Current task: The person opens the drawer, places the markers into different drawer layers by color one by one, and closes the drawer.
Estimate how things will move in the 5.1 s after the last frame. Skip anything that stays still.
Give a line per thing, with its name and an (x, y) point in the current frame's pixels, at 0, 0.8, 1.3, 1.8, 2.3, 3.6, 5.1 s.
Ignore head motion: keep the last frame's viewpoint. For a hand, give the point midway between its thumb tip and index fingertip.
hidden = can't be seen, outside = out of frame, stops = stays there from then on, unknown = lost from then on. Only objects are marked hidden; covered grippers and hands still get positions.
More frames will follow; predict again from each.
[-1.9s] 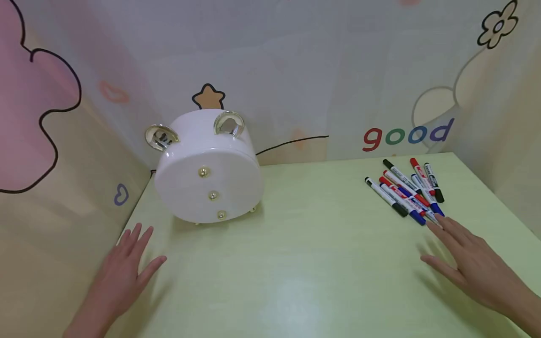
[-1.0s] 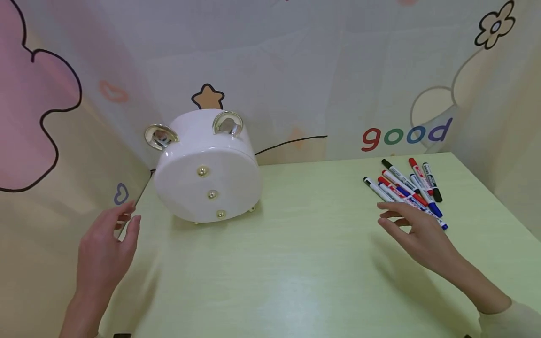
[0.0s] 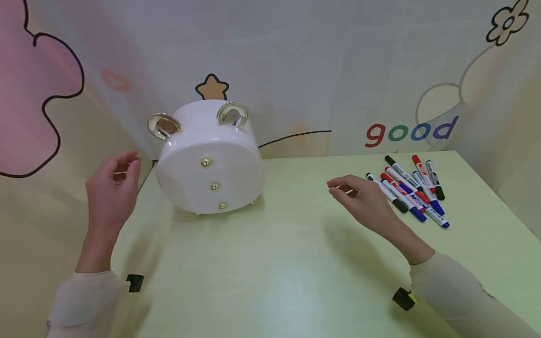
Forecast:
white bear-eared drawer organizer: (210, 157) (210, 157) (210, 157) (210, 157) (211, 157) (230, 163) (270, 165)
white top drawer with gold knob: (207, 159) (207, 159) (207, 159) (207, 159) (208, 158) (228, 166) (270, 171)
left hand: (149, 158) (152, 132) (156, 123) (161, 125) (166, 127) (187, 133) (226, 134)
right hand: (328, 187) (294, 166) (275, 154) (264, 150) (261, 149) (281, 156) (322, 161)

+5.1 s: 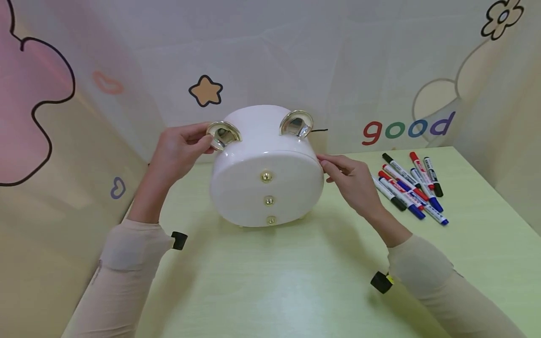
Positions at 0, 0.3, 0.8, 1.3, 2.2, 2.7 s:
white bear-eared drawer organizer: (265, 166) (273, 166) (285, 164) (296, 163) stops
white top drawer with gold knob: (266, 172) (275, 171) (288, 170) (298, 168) (302, 167) (303, 166)
left hand: (221, 135) (229, 135) (242, 134) (253, 133) (258, 133) (259, 133)
right hand: (318, 160) (326, 162) (338, 160) (347, 158) (352, 156) (357, 149)

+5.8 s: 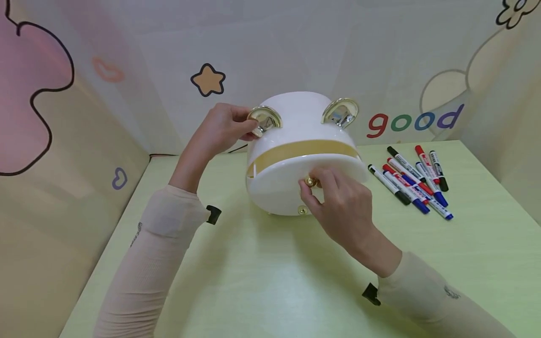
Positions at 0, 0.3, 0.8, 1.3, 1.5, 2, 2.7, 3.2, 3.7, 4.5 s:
white top drawer with gold knob: (307, 168) (309, 174) (311, 181) (311, 184) (311, 186) (312, 188) stops
right hand: (307, 180) (309, 188) (311, 198) (312, 208) (313, 211) (312, 218) (312, 221) (314, 222) (312, 226) (350, 216)

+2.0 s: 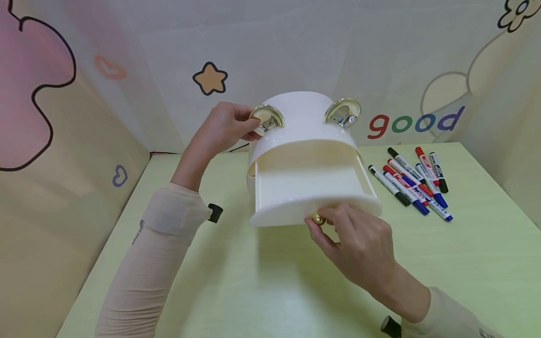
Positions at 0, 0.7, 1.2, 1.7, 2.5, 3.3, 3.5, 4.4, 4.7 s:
right hand: (313, 217) (314, 220) (315, 222) (313, 225) (352, 216) (410, 176) (406, 174) (391, 177) (387, 181)

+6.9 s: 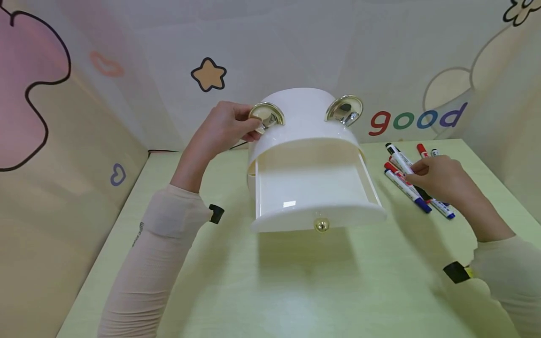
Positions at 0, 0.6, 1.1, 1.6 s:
white marker with black cap: (407, 169) (426, 151) (428, 137) (421, 129)
right hand: (401, 176) (418, 160) (422, 147) (414, 140)

